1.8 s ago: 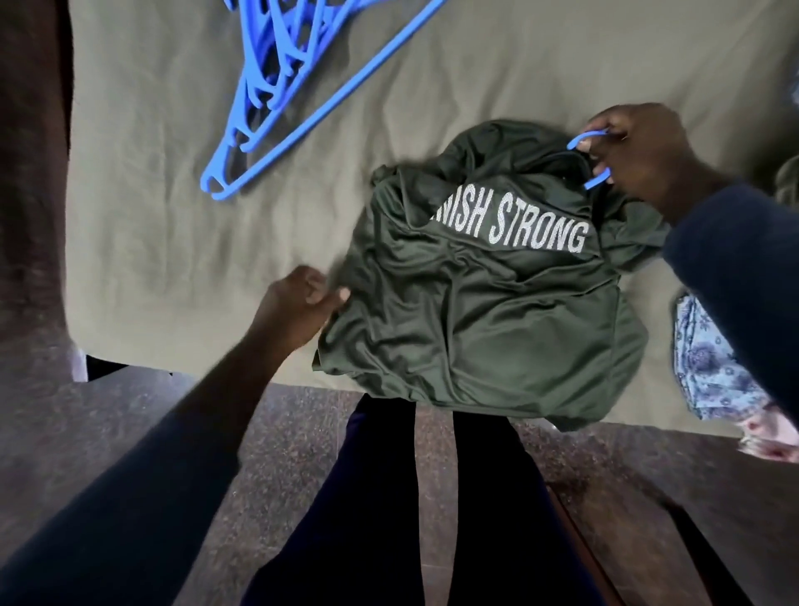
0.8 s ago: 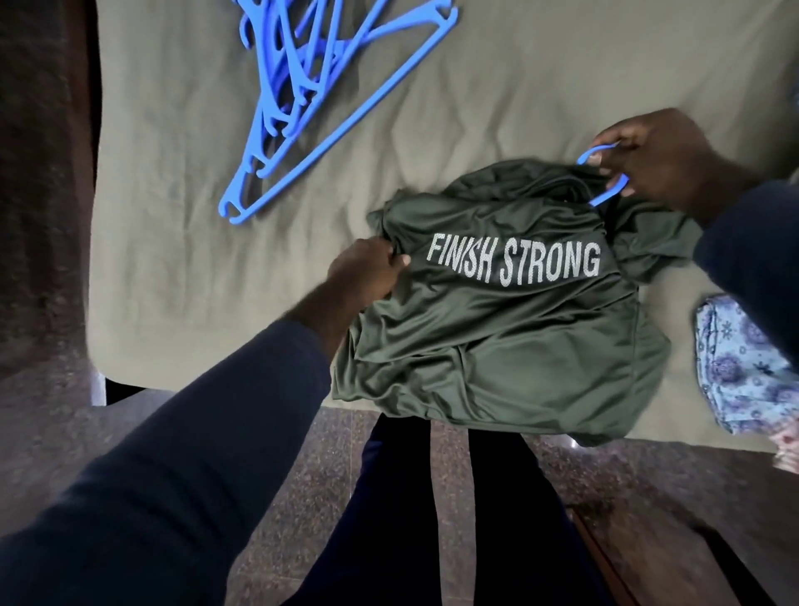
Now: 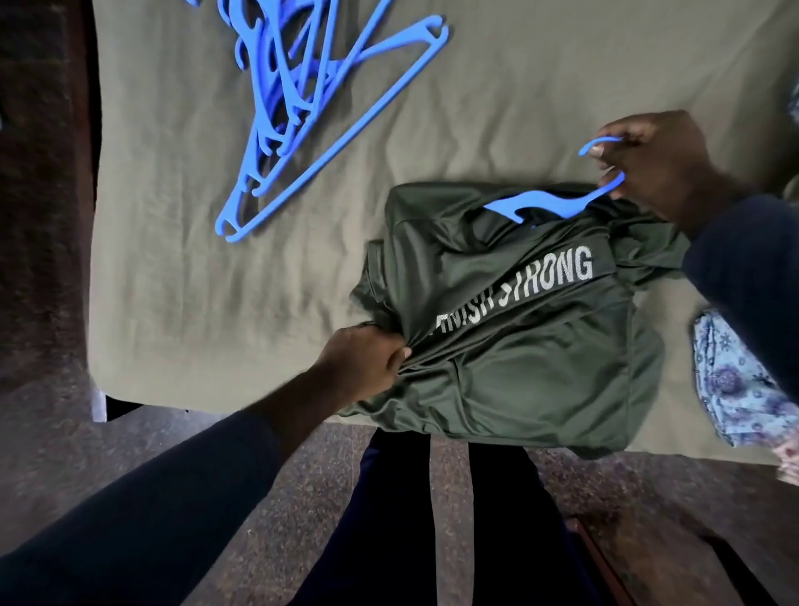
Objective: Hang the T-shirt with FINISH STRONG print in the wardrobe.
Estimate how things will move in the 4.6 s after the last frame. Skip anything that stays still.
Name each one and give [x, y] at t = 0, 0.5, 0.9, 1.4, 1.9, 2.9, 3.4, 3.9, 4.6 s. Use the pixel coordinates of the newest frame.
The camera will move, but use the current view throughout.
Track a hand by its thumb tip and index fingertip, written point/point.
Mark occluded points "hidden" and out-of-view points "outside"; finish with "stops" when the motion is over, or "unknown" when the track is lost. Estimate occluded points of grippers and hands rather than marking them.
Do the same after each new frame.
dark green FINISH STRONG T-shirt: [509, 322] [507, 324] [513, 326] [513, 333] [511, 329] [515, 328] [520, 352] [510, 352] [513, 349]
blue plastic hanger: [562, 206] [554, 208] [561, 213] [560, 215] [576, 201] [522, 173] [530, 197] [530, 196] [523, 193]
left hand: [406, 346]/[389, 353] [426, 202]/[414, 193] [402, 182]/[399, 195] [558, 197]/[544, 200] [588, 207]/[545, 215] [538, 178]/[506, 191] [529, 210]/[509, 207] [507, 207]/[511, 208] [501, 207]/[507, 205]
right hand: [594, 144]/[595, 138] [586, 147]/[579, 142] [592, 150]/[584, 145] [673, 193]/[666, 193] [622, 344]/[640, 342] [623, 288]/[638, 294] [648, 427]/[659, 434] [618, 252]/[615, 247] [684, 264]/[662, 281]

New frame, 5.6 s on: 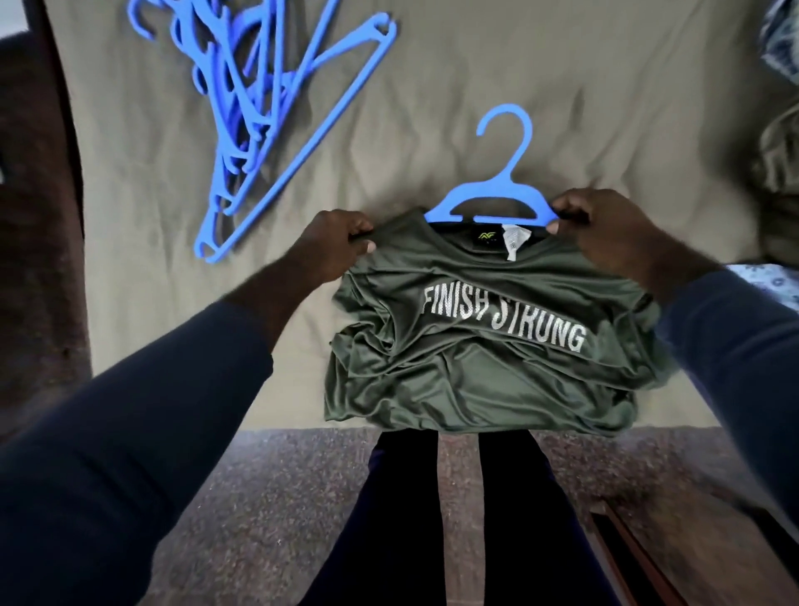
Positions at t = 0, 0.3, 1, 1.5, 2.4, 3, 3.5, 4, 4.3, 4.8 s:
dark green FINISH STRONG T-shirt: [493, 340] [497, 333] [681, 303] hidden hidden hidden hidden hidden hidden hidden
blue plastic hanger: [499, 187] [524, 168] hidden hidden hidden hidden hidden hidden hidden hidden
left hand: [369, 246]/[366, 231] [363, 209]/[365, 214] unknown
right hand: [550, 229]/[546, 220] [575, 211]/[567, 197] unknown

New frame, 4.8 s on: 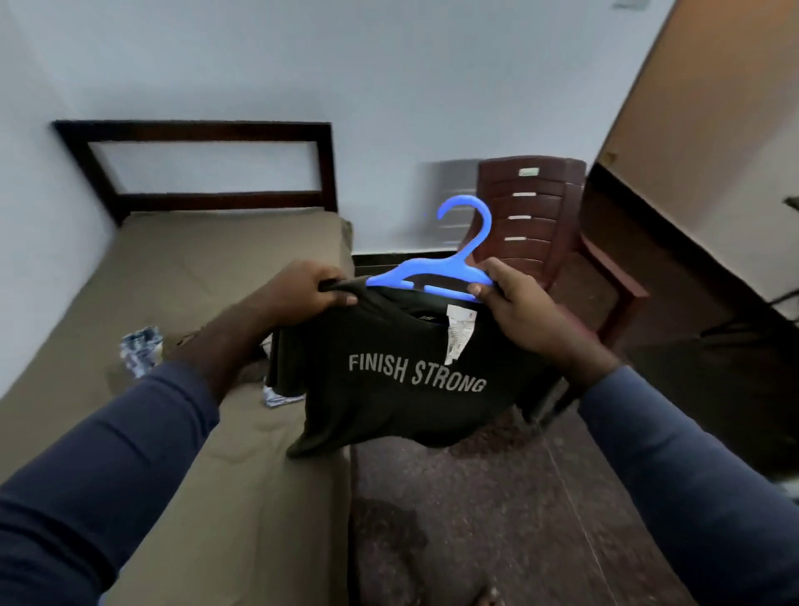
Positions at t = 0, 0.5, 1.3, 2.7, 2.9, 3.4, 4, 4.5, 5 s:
dark green FINISH STRONG T-shirt: [412, 377] [668, 441] outside outside outside outside outside outside outside
blue plastic hanger: [453, 266] [783, 303] outside outside outside hidden hidden hidden hidden
left hand: [357, 301]/[345, 301] [625, 287]/[624, 302] outside outside outside outside outside outside outside
right hand: [471, 286]/[476, 292] outside outside unknown

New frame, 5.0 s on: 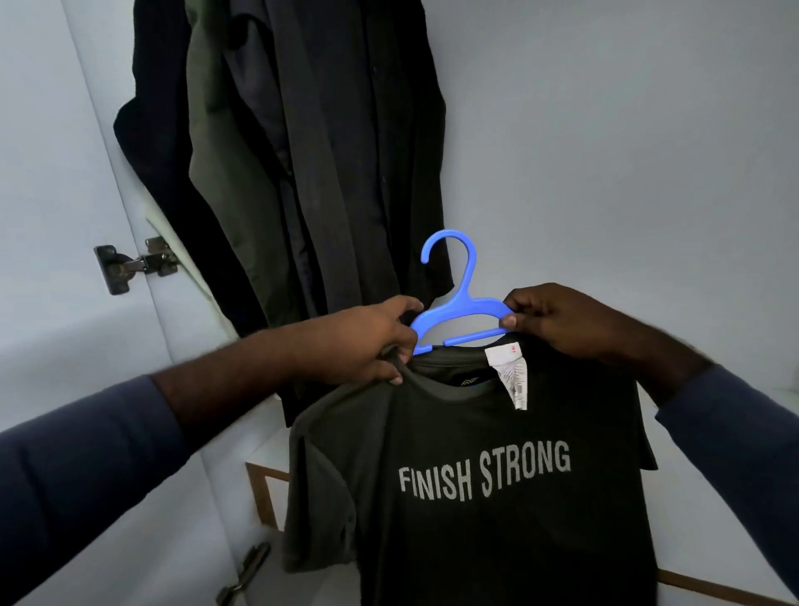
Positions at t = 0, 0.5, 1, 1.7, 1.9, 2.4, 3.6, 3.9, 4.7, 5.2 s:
dark green FINISH STRONG T-shirt: [489, 497] [448, 495] [425, 497] [422, 410] [428, 383] [470, 272] [408, 109] [405, 88] [377, 81] [382, 93]
blue plastic hanger: [461, 304] [465, 287] [450, 297] [466, 200] [470, 177] [463, 80] outside outside outside outside
left hand: [396, 378]/[396, 364] [390, 342]/[391, 311] [363, 339]/[366, 345] [338, 271]/[326, 288] [342, 242]/[324, 260] [385, 132]/[372, 153] outside outside outside outside
right hand: [502, 319]/[507, 332] [497, 309]/[504, 323] [476, 316]/[479, 331] [532, 193]/[517, 202] [547, 211]/[530, 214] [574, 142]/[570, 129] [480, 6]/outside outside outside [390, 18]/[390, 12]

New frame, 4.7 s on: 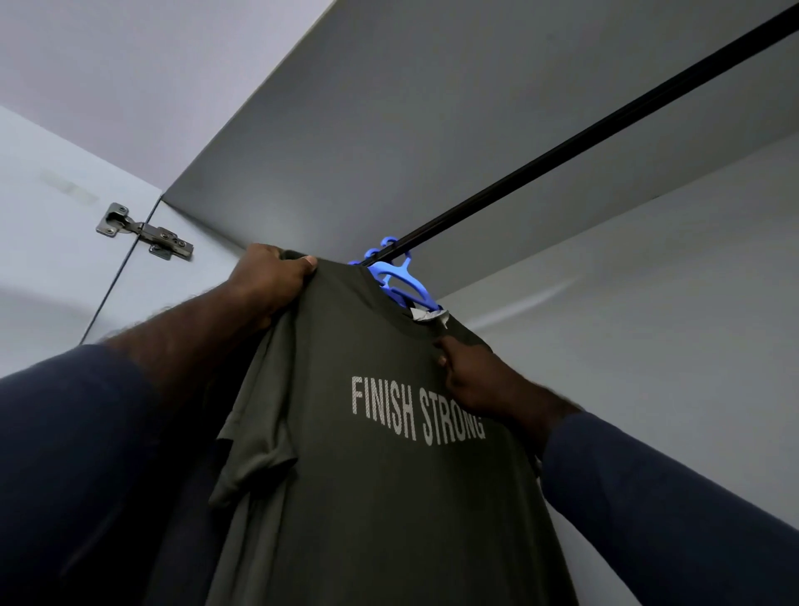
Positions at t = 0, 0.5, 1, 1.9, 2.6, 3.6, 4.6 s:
dark green FINISH STRONG T-shirt: [399, 460] [406, 477] [419, 530] [415, 576] [400, 592] [373, 551] [366, 513]
left hand: [317, 255]/[312, 269] [312, 281]/[294, 296] [261, 425]/[238, 356] [185, 544]/[160, 490] [151, 288]/[151, 332] outside/[487, 591] outside
right hand: [441, 358]/[436, 349] [414, 389]/[418, 381] [442, 564]/[428, 534] outside [252, 558]/[286, 536] [555, 493]/[547, 484] outside

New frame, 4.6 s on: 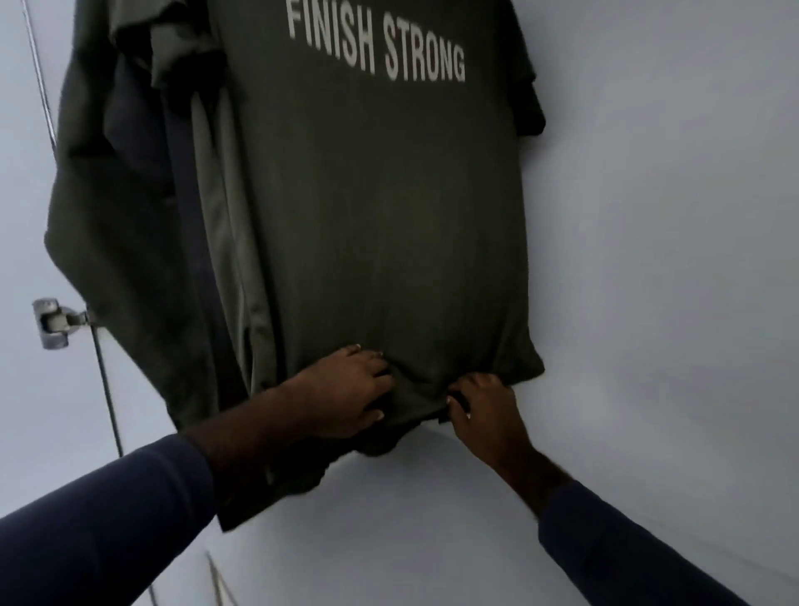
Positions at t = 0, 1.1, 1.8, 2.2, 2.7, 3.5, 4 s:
dark green FINISH STRONG T-shirt: [375, 187] [406, 236] [418, 331] [418, 331] hidden hidden hidden
left hand: [385, 412]/[394, 382] [253, 419]/[221, 419] outside outside unknown
right hand: [451, 404]/[450, 401] [351, 443]/[367, 445] outside outside unknown

